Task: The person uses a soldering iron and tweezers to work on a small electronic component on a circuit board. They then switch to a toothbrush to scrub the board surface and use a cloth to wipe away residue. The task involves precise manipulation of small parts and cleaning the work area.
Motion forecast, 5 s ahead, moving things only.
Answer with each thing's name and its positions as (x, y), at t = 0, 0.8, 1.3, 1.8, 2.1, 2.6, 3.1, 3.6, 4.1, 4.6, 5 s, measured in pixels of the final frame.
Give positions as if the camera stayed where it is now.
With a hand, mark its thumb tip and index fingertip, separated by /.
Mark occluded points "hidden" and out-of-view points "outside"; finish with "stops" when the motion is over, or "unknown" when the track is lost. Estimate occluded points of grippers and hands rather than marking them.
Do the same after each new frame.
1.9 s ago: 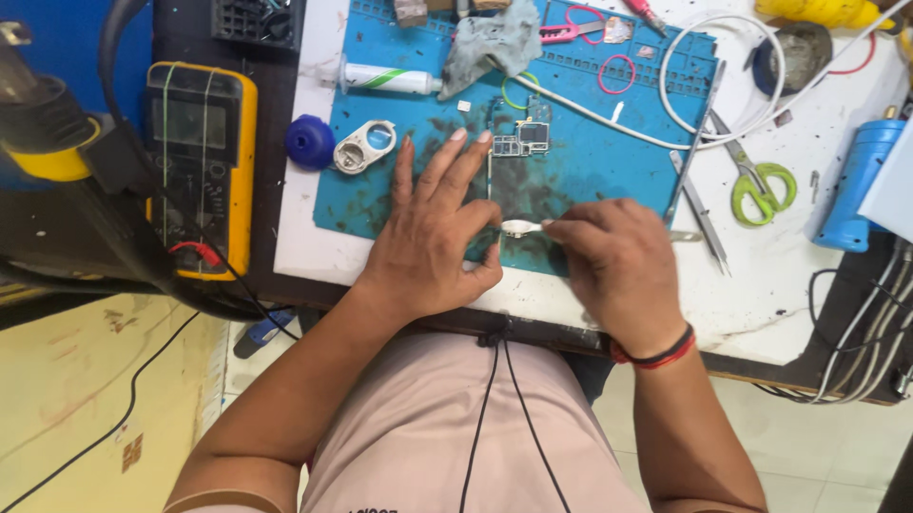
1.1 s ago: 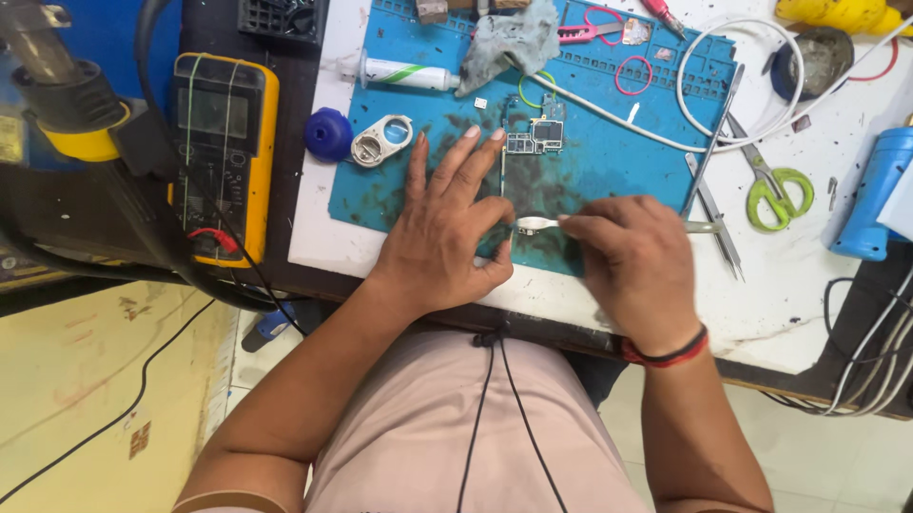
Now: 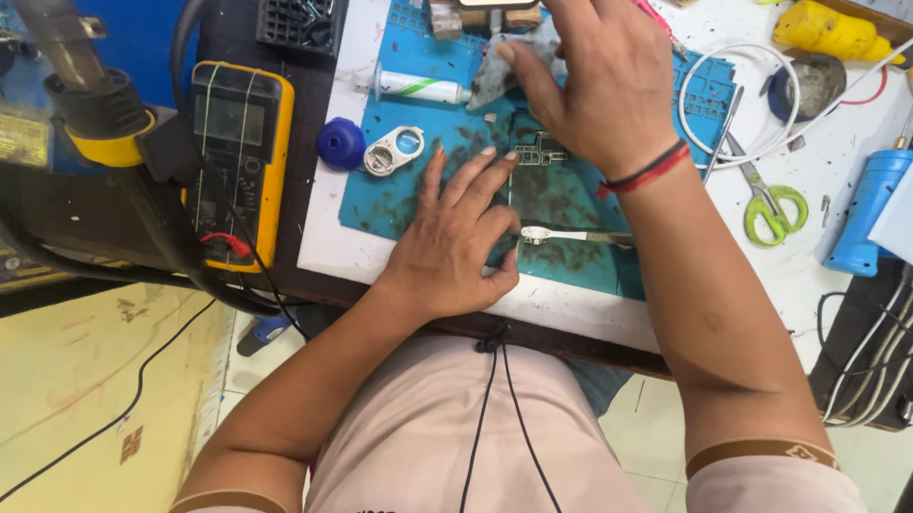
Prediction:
white toothbrush: (571, 235) (571, 235) (571, 235) (585, 240) (599, 233) (583, 245) (581, 249) (572, 254) (568, 251) (581, 252) (573, 259)
left hand: (510, 258)/(505, 233) (509, 258)/(506, 233) (506, 161)/(495, 105) (534, 72)/outside (543, 176)/(528, 119) (540, 236)/(535, 174) (540, 130)/(512, 60) (544, 263)/(540, 228) (557, 267)/(544, 211) unknown
right hand: (509, 48)/outside (506, 80)/(517, 34) (570, 248)/(587, 212) (592, 250)/(603, 233) (606, 249)/(618, 238) (597, 267)/(598, 252) (593, 272)/(596, 256) (599, 277)/(591, 261) (591, 272)/(584, 259) (593, 274)/(592, 259) (597, 281)/(589, 266)

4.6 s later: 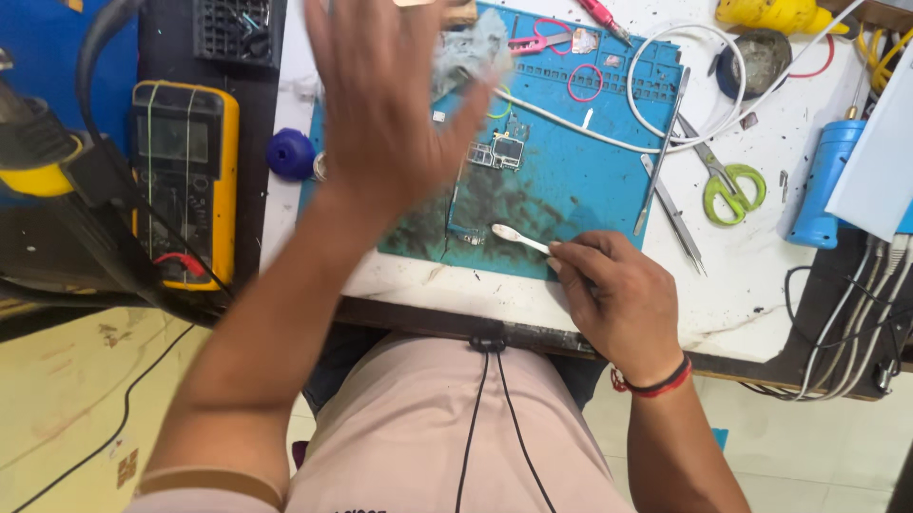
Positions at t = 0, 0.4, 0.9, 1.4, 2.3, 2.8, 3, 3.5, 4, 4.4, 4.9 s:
white toothbrush: (534, 244) (528, 252) (522, 248) (534, 253) (522, 248) (534, 245) (537, 248) (529, 250) (535, 237) (513, 245) (578, 214)
phone circuit board: (499, 150) (500, 151) (500, 152) (499, 152) (498, 151) (502, 151) (502, 151) (501, 150) (502, 143) (501, 146) (488, 166)
right hand: (556, 264)/(554, 249) (560, 272)/(552, 257) (555, 270)/(546, 253) (566, 272)/(557, 257) (556, 267)/(548, 249) (559, 267)/(555, 250) (565, 268)/(560, 253) (561, 274)/(555, 259) (560, 260)/(560, 245) (538, 269)/(535, 255) (594, 237)/(598, 220)

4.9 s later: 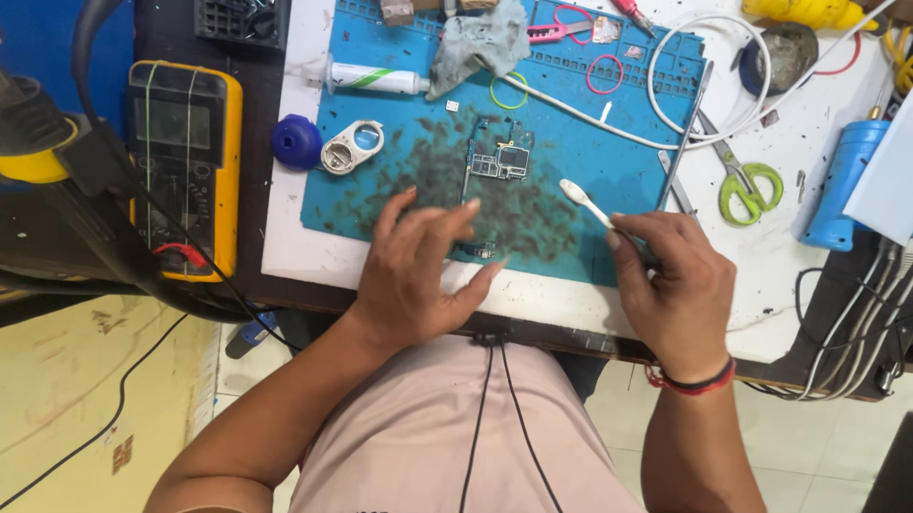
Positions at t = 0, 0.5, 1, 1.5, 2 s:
white toothbrush: (596, 211) (542, 169) (548, 182) (604, 196) (544, 218)
phone circuit board: (504, 160) (506, 164) (509, 158) (525, 183) (524, 192)
left hand: (497, 268)/(475, 197) (504, 231)/(481, 143) (503, 231)/(482, 143) (497, 218)/(508, 158) (535, 246)/(519, 156)
right hand: (610, 234)/(615, 218) (566, 209)/(554, 188) (568, 211)/(561, 194) (633, 213)/(626, 200) (602, 237)/(571, 218)

